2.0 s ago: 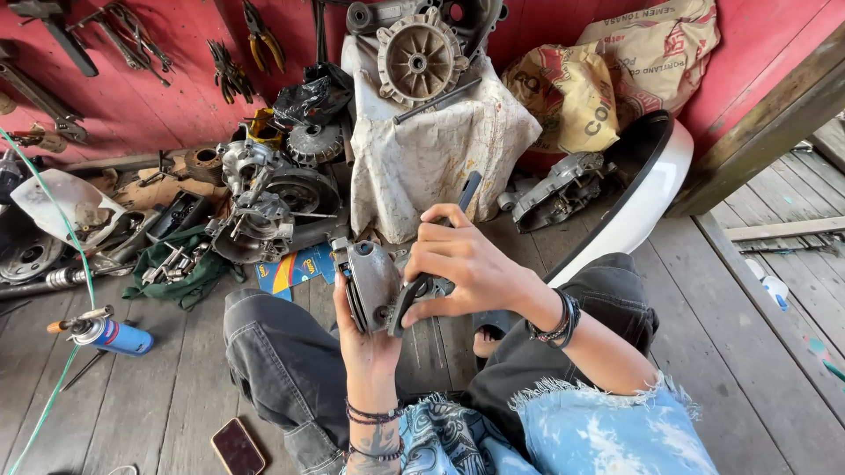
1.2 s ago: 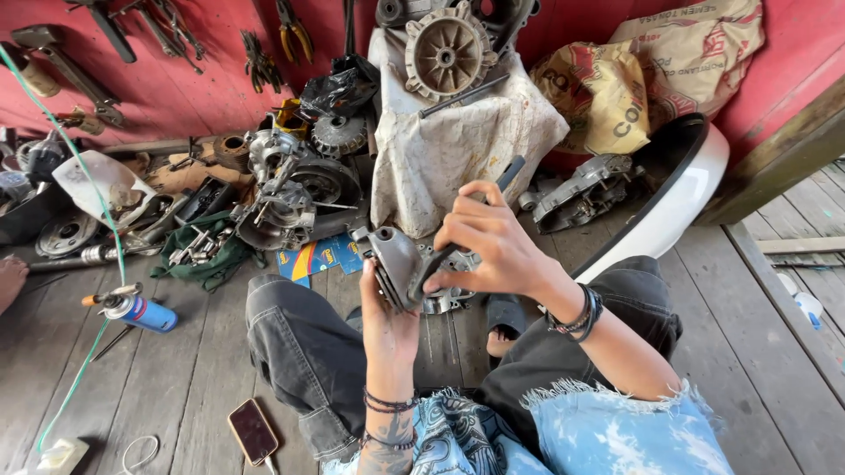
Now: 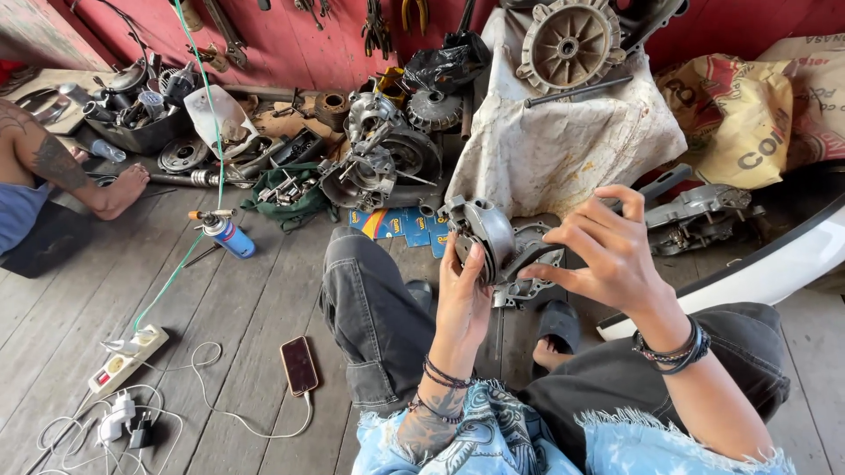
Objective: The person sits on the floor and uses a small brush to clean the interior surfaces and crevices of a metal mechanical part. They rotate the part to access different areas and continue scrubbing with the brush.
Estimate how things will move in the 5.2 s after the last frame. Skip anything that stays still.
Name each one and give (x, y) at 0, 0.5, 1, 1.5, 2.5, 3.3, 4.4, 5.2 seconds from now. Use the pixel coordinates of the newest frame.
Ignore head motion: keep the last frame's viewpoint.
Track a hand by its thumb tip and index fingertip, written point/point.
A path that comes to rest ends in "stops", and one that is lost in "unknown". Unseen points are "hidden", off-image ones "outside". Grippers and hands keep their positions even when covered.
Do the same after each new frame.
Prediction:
grey metal gear selector housing: (482, 237) (484, 236) (486, 243) (492, 244) (496, 244) (480, 250) (491, 270) (497, 274)
small black-handled brush: (591, 227) (585, 233) (592, 233) (583, 238) (585, 232) (571, 242) (590, 239) (603, 239)
left hand: (480, 250)/(456, 233) (474, 248)/(464, 228) (479, 252)/(466, 231) (489, 246)/(470, 223) (499, 244)/(476, 217) (480, 248)/(467, 221) (483, 255)/(493, 228) (513, 287)/(509, 239)
right hand: (519, 268)/(547, 242) (511, 274)/(540, 253) (521, 277)/(548, 250) (513, 291)/(540, 261) (522, 284)/(550, 253) (515, 295)/(535, 260) (535, 271)/(559, 244) (546, 260)/(574, 241)

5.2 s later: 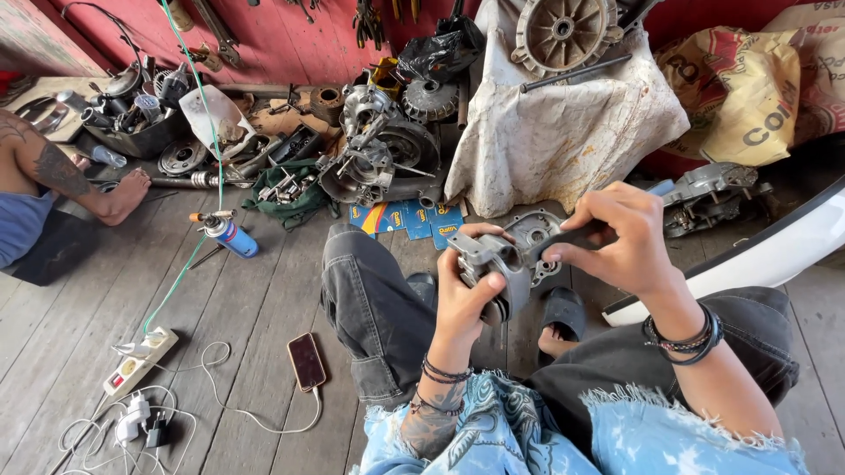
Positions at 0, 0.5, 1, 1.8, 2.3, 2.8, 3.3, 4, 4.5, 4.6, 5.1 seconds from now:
grey metal gear selector housing: (491, 268) (503, 271) (501, 269) (489, 259) (488, 259) (481, 255) (478, 255) (493, 259) (494, 268) (490, 266) (456, 248)
small black-handled brush: (598, 227) (601, 235) (606, 227) (564, 233) (574, 237) (568, 245) (568, 241) (593, 238) (588, 250) (583, 248) (556, 259)
left hand: (506, 281)/(502, 231) (544, 311)/(520, 243) (543, 300)/(512, 238) (530, 263)/(480, 226) (534, 276)/(483, 228) (522, 266)/(474, 225) (524, 267)/(474, 221) (535, 278)/(493, 226) (536, 288)/(497, 230) (533, 286)/(489, 231) (437, 237)/(447, 208)
right hand: (540, 252)/(569, 230) (549, 266)/(573, 240) (547, 247)/(580, 229) (525, 225)/(536, 239) (541, 225)/(546, 240) (535, 244)/(543, 255) (529, 239)/(534, 242) (549, 239)/(558, 243) (549, 258)/(566, 263) (546, 252)/(554, 258) (521, 266)/(523, 257)

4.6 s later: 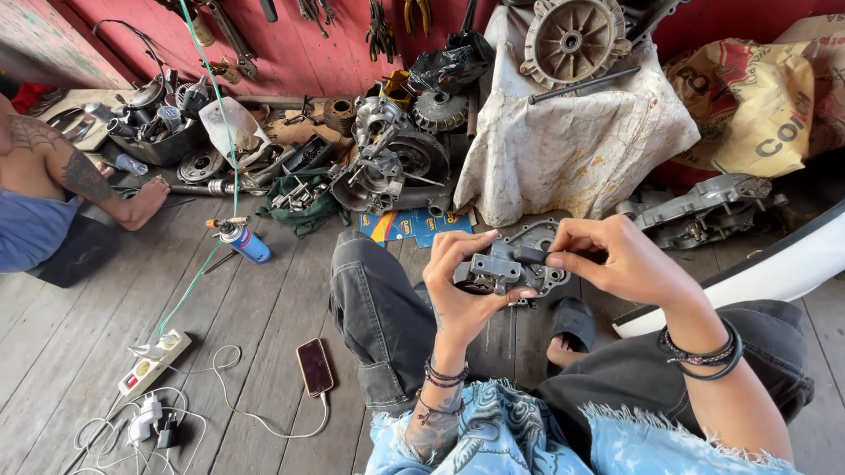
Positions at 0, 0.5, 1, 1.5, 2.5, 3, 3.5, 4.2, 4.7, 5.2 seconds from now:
grey metal gear selector housing: (492, 272) (461, 254) (470, 247) (475, 245) (482, 250) (481, 251) (517, 275) (508, 296) (506, 321) (507, 321)
small black-handled brush: (586, 256) (560, 266) (579, 236) (571, 237) (573, 267) (568, 260) (602, 335) (557, 380) (545, 402) (555, 401)
left hand: (535, 292)/(492, 238) (442, 243)/(453, 216) (475, 248)/(457, 213) (471, 260)/(467, 230) (488, 274)/(487, 224) (468, 257)/(482, 211) (542, 302)/(510, 226) (515, 308)/(501, 258) (502, 332)/(490, 291) (504, 330)/(491, 290)
right hand: (549, 259)/(557, 265) (525, 273)/(527, 264) (550, 240)/(556, 236) (544, 243)/(546, 222) (532, 293)/(513, 262) (550, 263)/(549, 249) (598, 320)/(586, 307) (562, 357)/(563, 343) (546, 373)/(550, 345) (557, 369)/(564, 338)

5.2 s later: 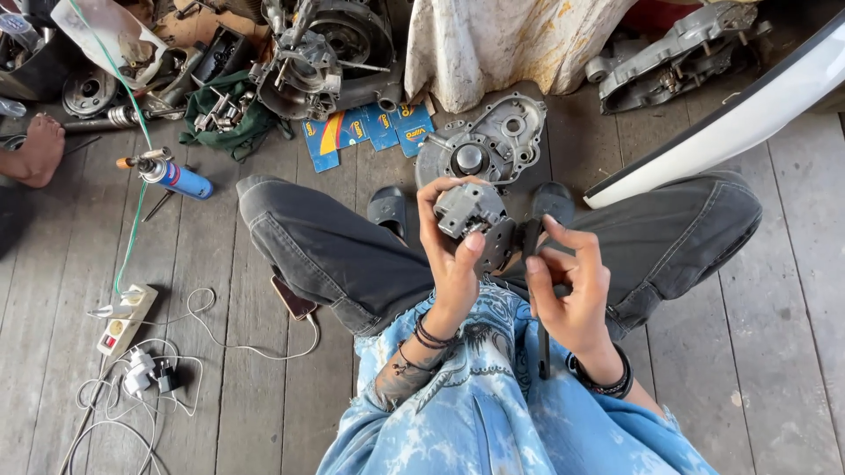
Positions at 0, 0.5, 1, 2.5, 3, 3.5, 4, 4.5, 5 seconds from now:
grey metal gear selector housing: (478, 222) (469, 221) (473, 214) (476, 238) (475, 237) (472, 233) (464, 228) (470, 221) (456, 249)
small black-handled brush: (537, 293) (533, 302) (527, 301) (533, 302) (536, 297) (537, 299) (534, 300) (535, 302) (548, 323)
left hand: (475, 233)/(455, 188) (481, 234)/(444, 184) (507, 231)/(469, 176) (524, 267)/(475, 204) (518, 269)/(476, 206) (512, 262)/(471, 204) (504, 256)/(464, 201) (488, 244)/(471, 188) (405, 255)/(467, 206)
right hand: (537, 260)/(542, 227) (527, 268)/(532, 228) (522, 264)/(525, 228) (527, 270)/(529, 234) (533, 265)/(532, 228) (527, 272)/(527, 235) (522, 271)/(522, 235) (516, 278)/(517, 246) (545, 307)/(548, 269)

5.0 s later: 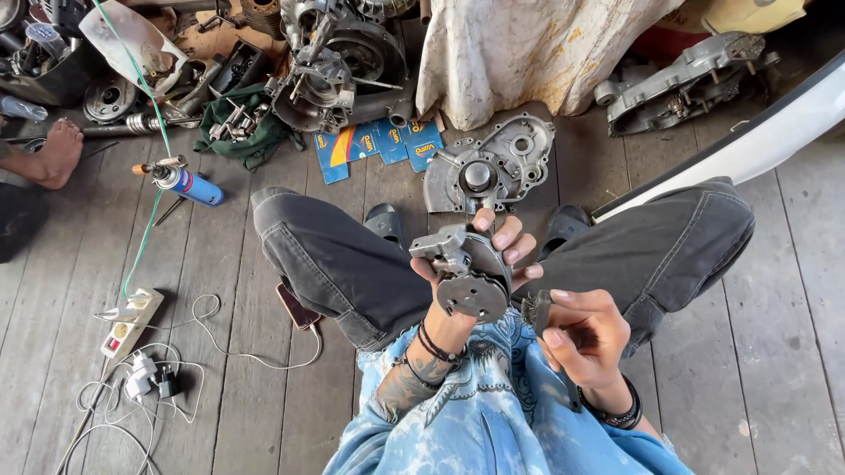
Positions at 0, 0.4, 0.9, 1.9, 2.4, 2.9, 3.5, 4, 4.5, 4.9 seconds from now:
grey metal gear selector housing: (463, 270) (459, 270) (468, 267) (475, 231) (476, 237) (481, 241) (479, 237) (496, 233) (493, 236) (489, 235)
small black-handled brush: (553, 348) (545, 339) (552, 327) (545, 267) (539, 283) (535, 298) (533, 295) (555, 284) stops
left hand: (412, 275)/(476, 229) (408, 272)/(472, 228) (423, 271)/(480, 223) (495, 242)/(475, 200) (492, 240)/(478, 206) (491, 231)/(485, 205) (489, 228)/(484, 205) (514, 242)/(501, 190) (513, 248)/(497, 185) (513, 247)/(487, 182)
right hand: (551, 331)/(554, 294) (547, 324)/(550, 284) (550, 317)/(556, 279) (530, 253)/(523, 226) (513, 269)/(509, 242) (511, 283)/(504, 256) (513, 287)/(507, 264) (541, 274)/(537, 246) (535, 275)/(532, 247) (534, 270)/(532, 241)

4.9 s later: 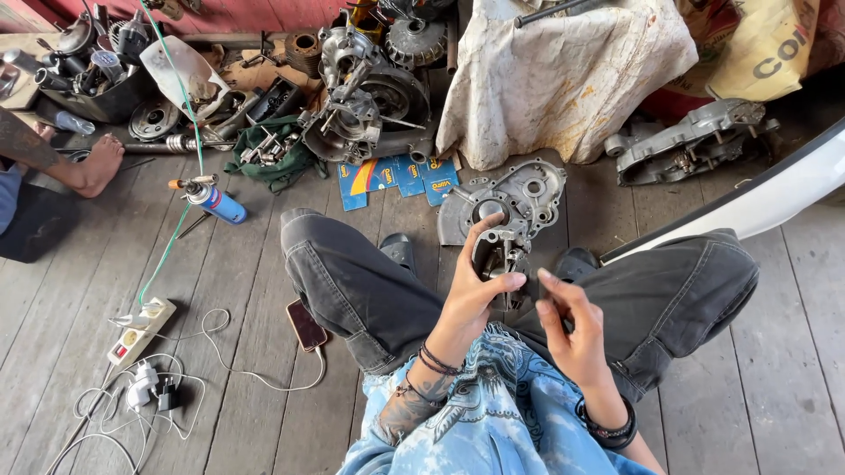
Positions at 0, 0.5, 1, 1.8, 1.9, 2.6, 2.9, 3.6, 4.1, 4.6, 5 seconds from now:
grey metal gear selector housing: (503, 264) (500, 261) (514, 264) (506, 264) (504, 260) (492, 261) (501, 261) (500, 242) (507, 264) (523, 285) (522, 280)
small black-handled brush: (560, 314) (558, 323) (567, 306) (571, 301) (571, 307) (561, 321) (561, 305) (571, 302) (575, 301) stops
left hand: (525, 276)/(503, 216) (524, 288)/(503, 216) (529, 298)/(521, 224) (524, 300)/(518, 222) (517, 291)/(508, 218) (493, 252)/(484, 229) (502, 257)/(494, 232) (502, 277)/(481, 199) (532, 303)/(507, 235) (551, 330)/(532, 260) (554, 323)/(532, 259)
right hand: (543, 302)/(542, 273) (539, 313)/(538, 287) (557, 296)/(557, 267) (557, 298)/(554, 285) (549, 302)/(547, 291) (538, 312)/(543, 321) (545, 291)/(547, 298) (555, 294)/(561, 294) (553, 285)/(559, 281) (546, 292)/(580, 256) (550, 286)/(579, 246)

